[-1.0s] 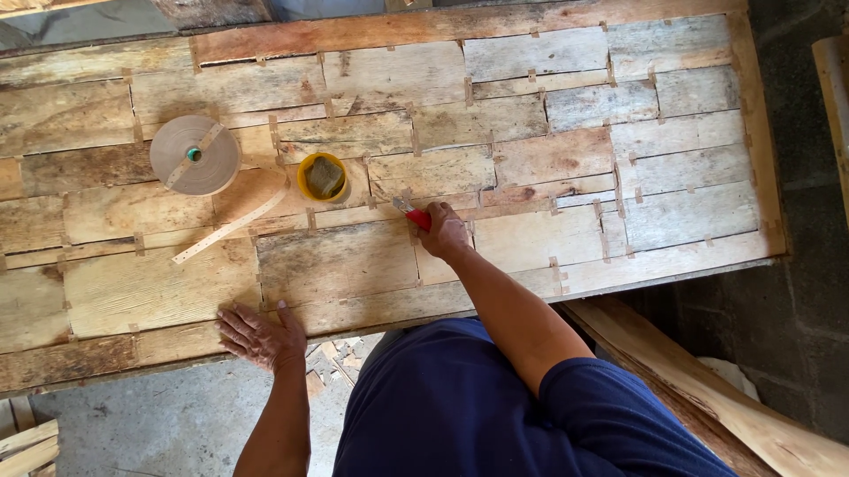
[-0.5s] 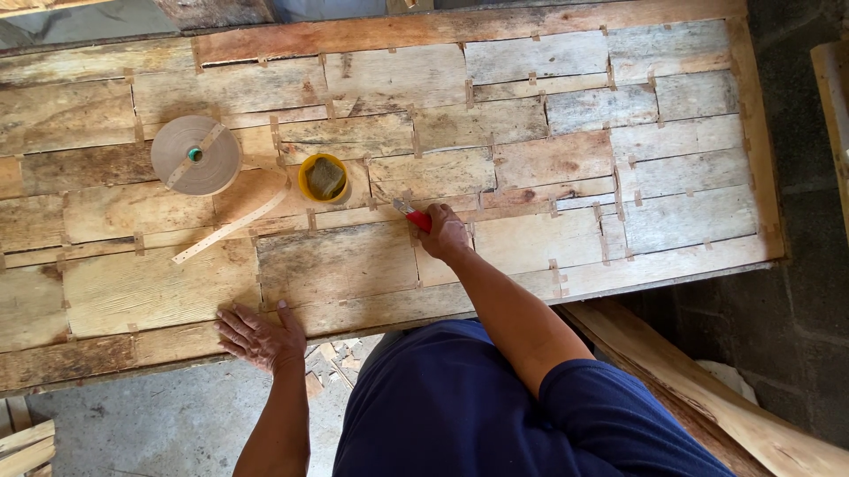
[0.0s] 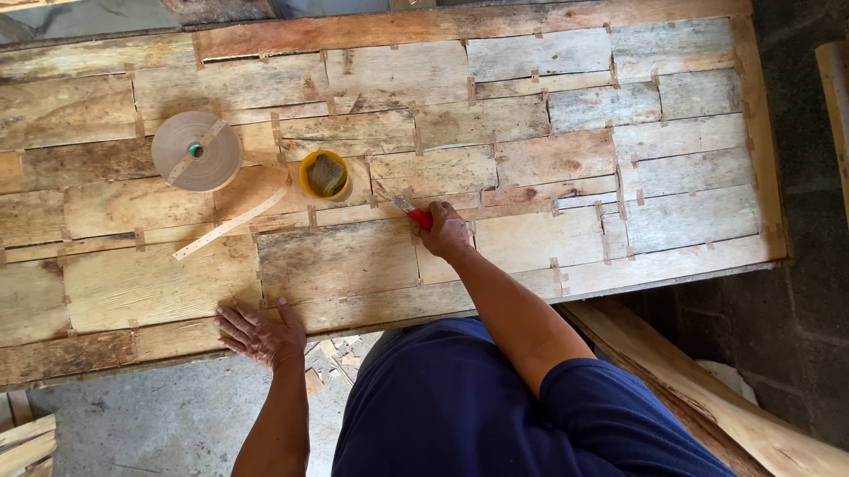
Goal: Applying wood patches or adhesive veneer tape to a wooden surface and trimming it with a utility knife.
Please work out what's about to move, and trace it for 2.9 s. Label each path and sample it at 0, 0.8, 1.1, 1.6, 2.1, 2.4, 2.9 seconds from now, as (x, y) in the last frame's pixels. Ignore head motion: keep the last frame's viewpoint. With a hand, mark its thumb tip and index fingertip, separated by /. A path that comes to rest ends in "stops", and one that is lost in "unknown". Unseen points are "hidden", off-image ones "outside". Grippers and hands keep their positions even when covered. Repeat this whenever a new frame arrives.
red utility knife: (417, 213) (426, 226) (417, 239) (417, 233) (400, 236) (400, 230) (373, 266)
left hand: (281, 297)/(229, 300) (361, 284)/(330, 260) (423, 275)/(406, 239) (427, 248)/(407, 211) (420, 271)/(402, 234) (399, 290)/(376, 258) (356, 317)/(340, 303)
right hand: (415, 228)/(428, 213) (431, 216)/(434, 221) (430, 220)/(440, 226) (430, 217)/(442, 226) (417, 225)/(436, 218) (423, 224)/(437, 201) (423, 220)/(441, 192)

